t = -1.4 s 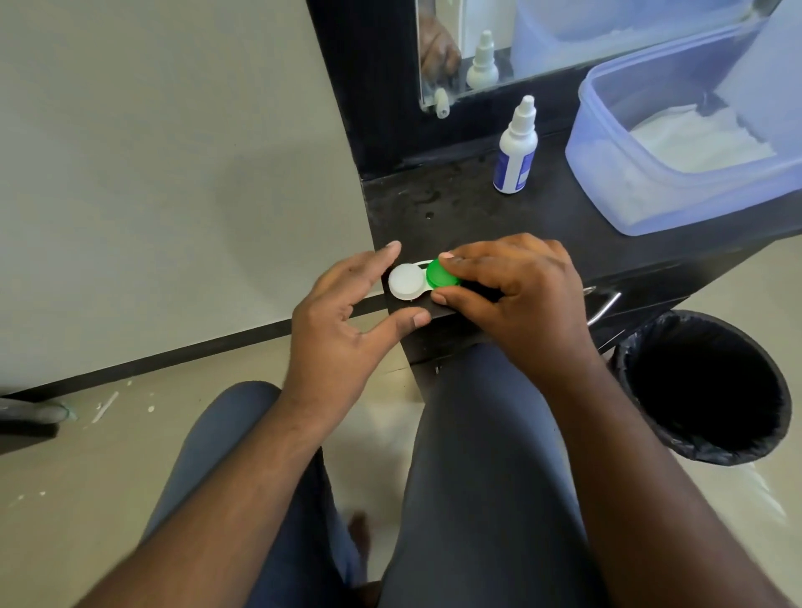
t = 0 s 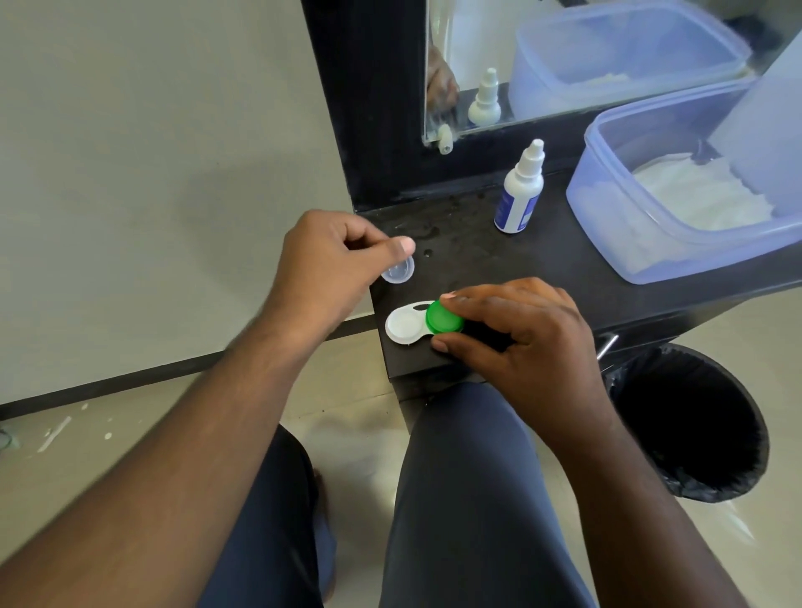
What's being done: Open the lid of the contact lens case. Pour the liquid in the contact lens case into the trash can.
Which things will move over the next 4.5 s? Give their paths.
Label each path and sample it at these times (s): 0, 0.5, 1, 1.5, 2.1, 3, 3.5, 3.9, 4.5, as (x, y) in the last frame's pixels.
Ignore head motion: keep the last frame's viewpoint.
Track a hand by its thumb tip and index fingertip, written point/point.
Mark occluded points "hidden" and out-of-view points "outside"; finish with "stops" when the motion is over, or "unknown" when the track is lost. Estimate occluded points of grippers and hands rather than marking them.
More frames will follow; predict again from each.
white contact lens case base: (422, 321) (424, 322) (425, 322) (427, 322) (430, 324) (435, 327) (587, 356) outside outside
green lens case cap: (444, 317) (445, 318) (448, 319) (448, 318) (450, 319) (445, 271) stops
left hand: (415, 231)/(404, 253) (425, 352)/(408, 294) (426, 345)/(418, 298) (426, 346)/(418, 303) (429, 350)/(417, 304) (428, 346)/(425, 303) (575, 384)/(570, 330) outside outside
right hand: (433, 336)/(439, 300) (437, 340)/(438, 292) (447, 347)/(435, 306) (457, 341)/(425, 276) (461, 343)/(431, 287) (464, 246)/(456, 223) (605, 395)/(607, 318) outside (801, 413)/outside

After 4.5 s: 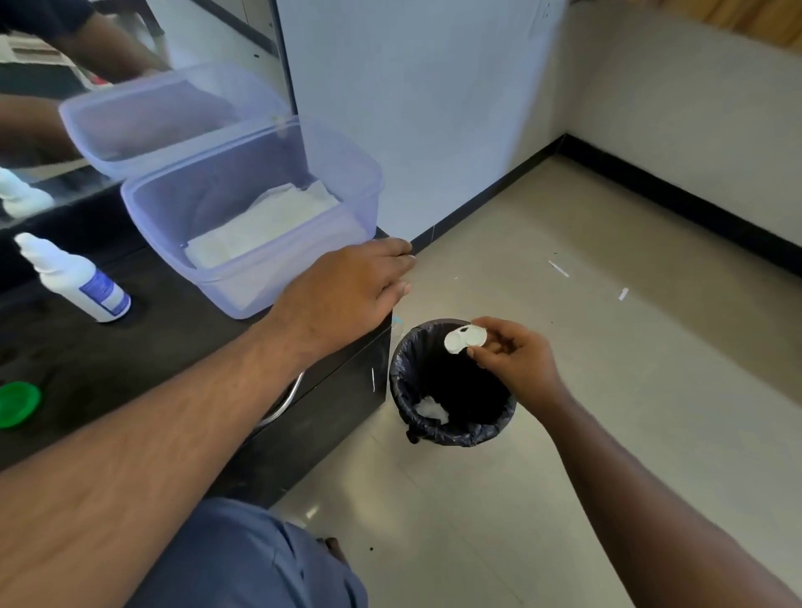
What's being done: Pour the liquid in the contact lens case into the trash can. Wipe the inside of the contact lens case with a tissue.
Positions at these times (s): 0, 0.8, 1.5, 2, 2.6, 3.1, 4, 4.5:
white contact lens case base: (465, 338) (444, 342) (464, 330) (383, 355) (114, 394) (123, 392) (128, 384) (97, 379)
white tissue: (263, 223) (263, 223) (263, 223) (263, 223) (263, 223) (263, 223) (255, 224) (216, 128)
left hand: (404, 282)/(411, 257) (404, 282)/(410, 261) (398, 277)/(403, 268) (319, 297)/(330, 290) (131, 442)/(97, 374) (136, 429)/(114, 384) (145, 415)/(116, 389) (113, 406)/(81, 382)
right hand: (469, 354)/(472, 325) (451, 345)/(436, 335) (470, 336)/(461, 332) (398, 369)/(384, 334) (131, 406)/(114, 356) (162, 241)/(161, 224) (269, 223)/(256, 226) (203, 55)/(191, 63)

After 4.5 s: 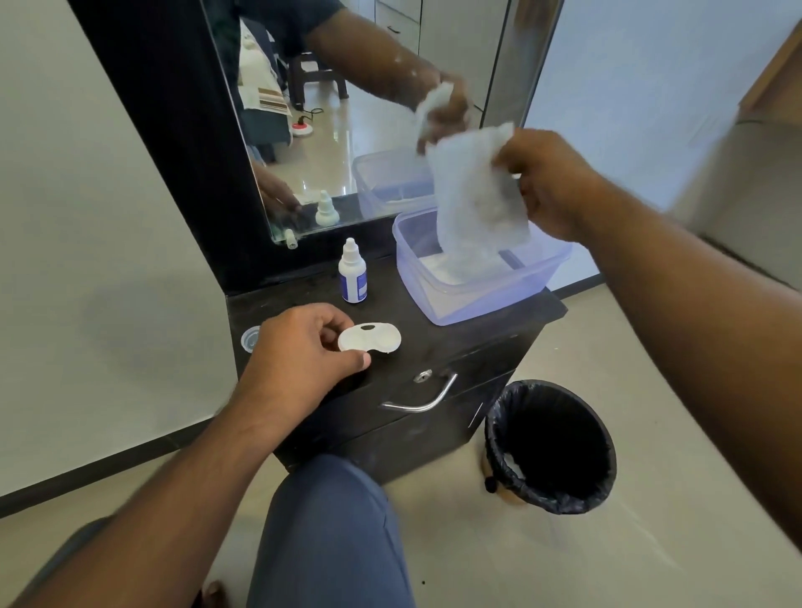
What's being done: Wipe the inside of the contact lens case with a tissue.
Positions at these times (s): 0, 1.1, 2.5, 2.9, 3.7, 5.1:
white contact lens case base: (370, 337) outside outside outside outside outside
white tissue: (476, 198) outside (118, 592) outside (141, 578) outside
left hand: (372, 358)/(362, 336) outside outside outside outside outside
right hand: (493, 157)/(480, 159) (130, 594)/(133, 577) outside outside outside/(123, 603) outside/(125, 605)

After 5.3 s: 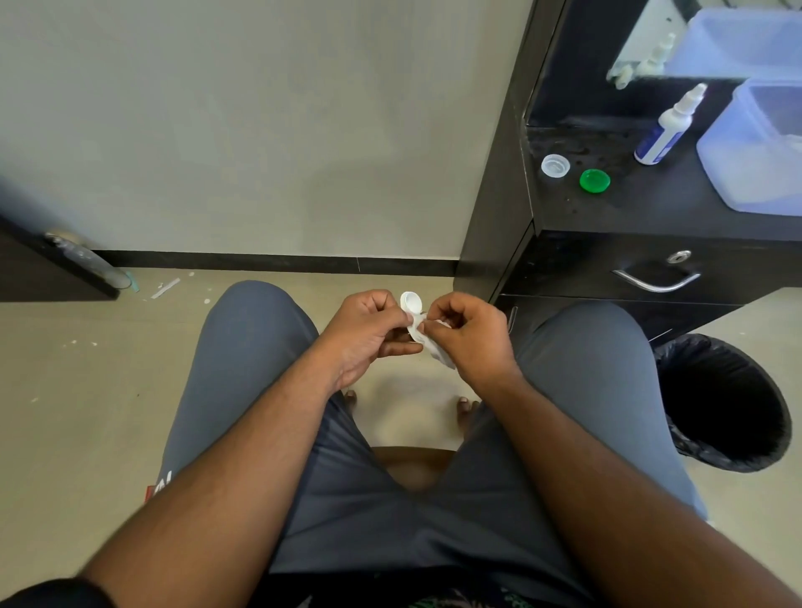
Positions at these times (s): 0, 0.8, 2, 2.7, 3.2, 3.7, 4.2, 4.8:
white contact lens case base: (412, 315) (409, 313) (391, 308) (404, 310) (406, 318) (410, 317) (403, 314) (398, 326)
white tissue: (434, 345) (431, 354) (413, 367) (445, 350) (418, 333) (449, 362) (437, 346) (401, 341)
left hand: (412, 318)/(402, 324) (406, 308)/(407, 311) (390, 308)/(382, 314) (397, 314)/(401, 315) (402, 326)/(397, 327) (406, 326)/(397, 331) (399, 320)/(389, 323) (389, 331)/(382, 331)
right hand: (423, 323)/(426, 318) (419, 336)/(407, 326) (402, 337)/(388, 319) (416, 316)/(408, 308) (415, 328)/(414, 320) (419, 340)/(428, 342) (414, 320)/(413, 317) (417, 355)/(406, 347)

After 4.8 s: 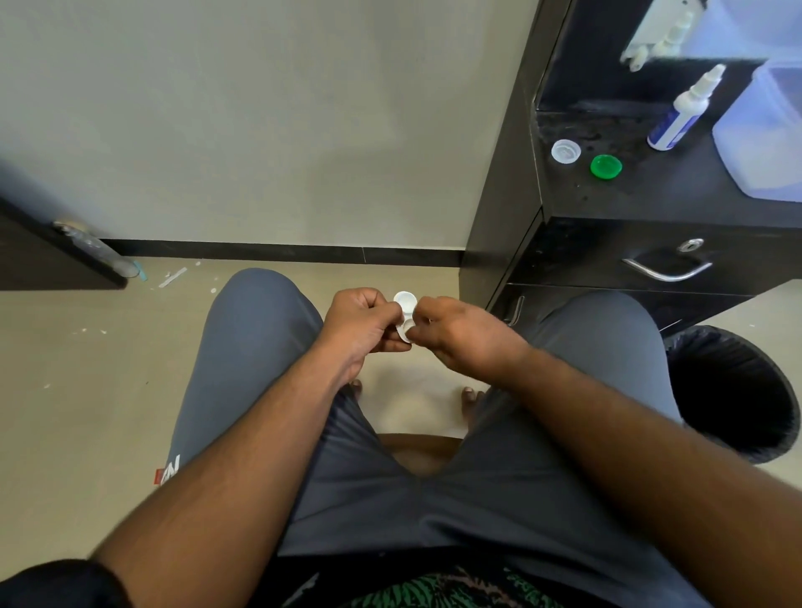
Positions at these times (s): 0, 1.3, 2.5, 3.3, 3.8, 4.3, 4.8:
white contact lens case base: (406, 315) (424, 309) (416, 326) (407, 312) (410, 325) (419, 316) (402, 294)
white tissue: (410, 330) (458, 333) (427, 315) (471, 310) (436, 315) (449, 306) (459, 322)
left hand: (397, 319)/(390, 320) (417, 309)/(415, 308) (411, 317)/(416, 318) (396, 302)/(403, 300) (406, 313)/(414, 314) (416, 311)/(420, 309) (389, 286)/(396, 284)
right hand: (425, 343)/(414, 335) (441, 296)/(432, 285) (434, 327)/(430, 325) (457, 276)/(451, 266) (425, 316)/(417, 303) (429, 303)/(440, 307) (444, 293)/(450, 292)

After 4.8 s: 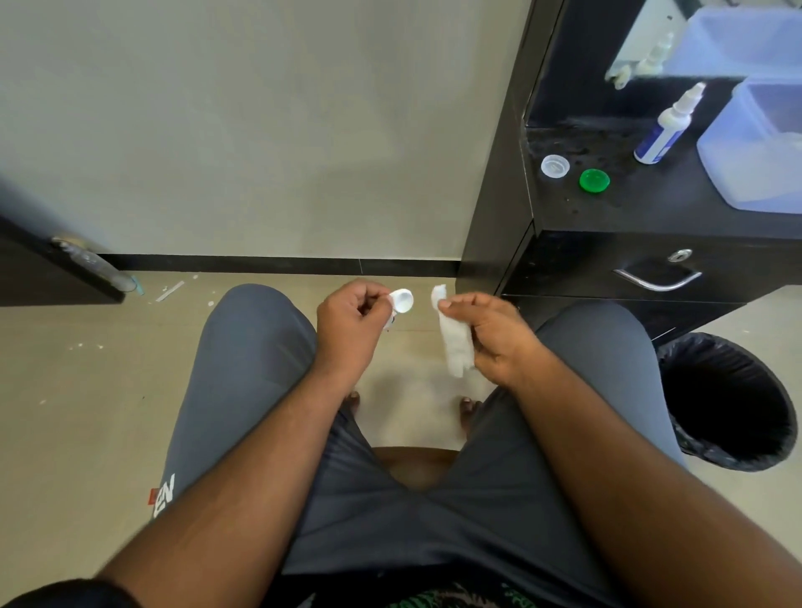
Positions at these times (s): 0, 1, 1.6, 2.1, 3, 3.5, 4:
white contact lens case base: (396, 307) (399, 344) (408, 363) (404, 344) (397, 301) (408, 326) (410, 333)
white tissue: (454, 333) (412, 339) (423, 370) (415, 338) (441, 318) (420, 304) (419, 316)
left hand: (384, 299)/(391, 297) (397, 333)/(402, 333) (409, 352)/(416, 355) (402, 333)/(410, 335) (389, 296)/(391, 290) (401, 315)/(404, 314) (407, 320)/(412, 321)
right hand: (438, 306)/(444, 304) (415, 345)/(407, 337) (452, 362)/(432, 362) (440, 343)/(432, 335) (454, 292)/(444, 283) (425, 309)/(421, 291) (420, 311)/(422, 310)

